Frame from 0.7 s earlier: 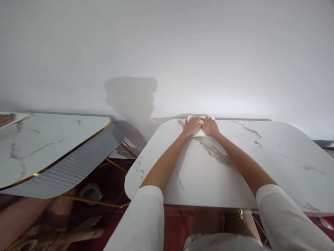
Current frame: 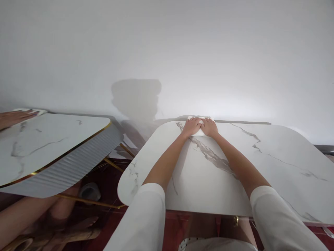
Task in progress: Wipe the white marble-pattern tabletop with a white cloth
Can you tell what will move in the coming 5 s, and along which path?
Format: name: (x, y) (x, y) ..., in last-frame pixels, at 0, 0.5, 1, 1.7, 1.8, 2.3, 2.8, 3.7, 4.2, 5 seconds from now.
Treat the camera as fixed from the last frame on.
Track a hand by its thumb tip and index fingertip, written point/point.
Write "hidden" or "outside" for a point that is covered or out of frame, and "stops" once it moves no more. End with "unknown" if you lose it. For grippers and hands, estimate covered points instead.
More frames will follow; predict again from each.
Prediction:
white folded cloth: (200, 126) (203, 131) (202, 146) (207, 183) (209, 182) (210, 148) (207, 132) (210, 128) (209, 138) (205, 177)
left hand: (199, 123)/(202, 120) (202, 129)/(205, 125) (200, 143)/(205, 137) (203, 180)/(206, 165) (206, 178)/(209, 164) (209, 145)/(212, 139) (206, 129)/(209, 124) (209, 125)/(212, 121) (208, 135)/(212, 131) (203, 173)/(209, 158)
right hand: (202, 124)/(202, 120) (206, 129)/(205, 124) (205, 143)/(203, 136) (210, 181)/(207, 164) (213, 179)/(209, 163) (213, 146)/(210, 138) (209, 129)/(207, 124) (212, 125)/(211, 121) (212, 136)/(212, 130) (207, 175)/(207, 159)

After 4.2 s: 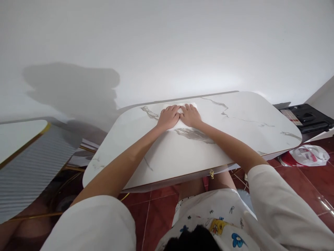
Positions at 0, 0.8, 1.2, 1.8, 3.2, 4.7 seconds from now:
white folded cloth: (180, 116) (179, 151) (191, 149) (184, 115) (190, 104) (193, 147)
left hand: (177, 112)/(182, 108) (175, 148)/(180, 134) (187, 145)/(190, 134) (182, 113)/(186, 107) (188, 101)/(190, 97) (191, 144)/(193, 131)
right hand: (181, 113)/(181, 107) (179, 149)/(178, 135) (192, 145)/(189, 133) (186, 113)/(183, 107) (192, 101)/(189, 96) (195, 144)/(192, 131)

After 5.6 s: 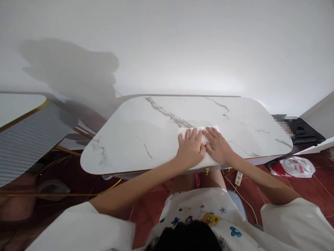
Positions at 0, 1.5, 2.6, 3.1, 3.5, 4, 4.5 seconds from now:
white folded cloth: (202, 146) (200, 101) (206, 116) (206, 134) (209, 143) (210, 124) (205, 106)
left hand: (201, 143)/(203, 132) (201, 98)/(201, 95) (205, 114)/(205, 109) (206, 133)/(206, 124) (210, 142)/(209, 129) (210, 121)/(210, 115) (206, 103)/(206, 99)
right hand: (205, 142)/(200, 130) (203, 97)/(199, 94) (208, 112)/(205, 106) (209, 132)/(204, 122) (212, 140)/(207, 129) (213, 120)/(208, 114) (208, 103)/(204, 98)

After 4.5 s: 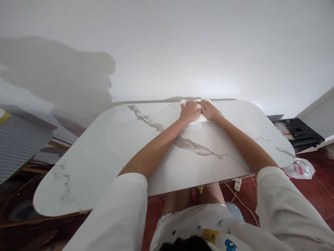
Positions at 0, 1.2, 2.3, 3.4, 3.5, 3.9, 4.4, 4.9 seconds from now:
white folded cloth: (199, 111) (205, 111) (208, 147) (215, 135) (214, 129) (210, 117) (206, 109) (213, 107)
left hand: (199, 109)/(200, 104) (207, 109)/(207, 104) (209, 145)/(209, 133) (218, 133)/(217, 125) (216, 127)/(215, 120) (211, 115)/(211, 108) (208, 105)/(208, 101) (214, 104)/(213, 101)
right hand: (202, 108)/(197, 103) (209, 108)/(205, 102) (211, 141)/(206, 131) (218, 130)/(214, 122) (216, 124)/(212, 118) (211, 112)/(208, 107) (210, 106)/(205, 100) (216, 104)/(211, 99)

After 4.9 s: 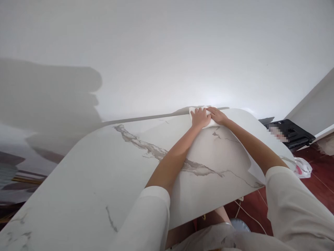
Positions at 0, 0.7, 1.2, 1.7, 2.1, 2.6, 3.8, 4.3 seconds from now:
white folded cloth: (207, 117) (210, 126) (214, 135) (219, 150) (227, 165) (231, 145) (210, 117) (212, 115)
left hand: (208, 114)/(206, 111) (213, 123)/(210, 119) (217, 132)/(213, 125) (224, 148)/(218, 138) (231, 165)/(223, 150) (236, 144)/(231, 137) (211, 115)/(209, 112) (214, 112)/(212, 110)
right hand: (209, 114)/(204, 109) (213, 121)/(209, 116) (217, 129)/(212, 123) (223, 144)/(216, 135) (231, 161)/(221, 148) (237, 141)/(229, 132) (214, 114)/(208, 109) (217, 111)/(211, 107)

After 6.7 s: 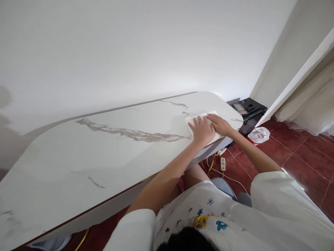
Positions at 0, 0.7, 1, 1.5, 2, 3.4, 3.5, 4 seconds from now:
white folded cloth: (208, 128) (189, 108) (183, 103) (184, 101) (186, 101) (207, 127) (209, 128) (217, 123)
left hand: (209, 124)/(205, 118) (190, 103)/(188, 102) (184, 99)/(182, 97) (184, 96)/(183, 95) (187, 97)/(185, 95) (210, 125)/(205, 118) (212, 125)/(206, 118) (221, 120)/(214, 115)
right hand: (211, 122)/(203, 116) (193, 103)/(187, 100) (187, 99)/(182, 96) (187, 96)/(182, 93) (190, 97)/(185, 94) (209, 122)/(203, 117) (210, 123)/(204, 117) (219, 118)/(213, 113)

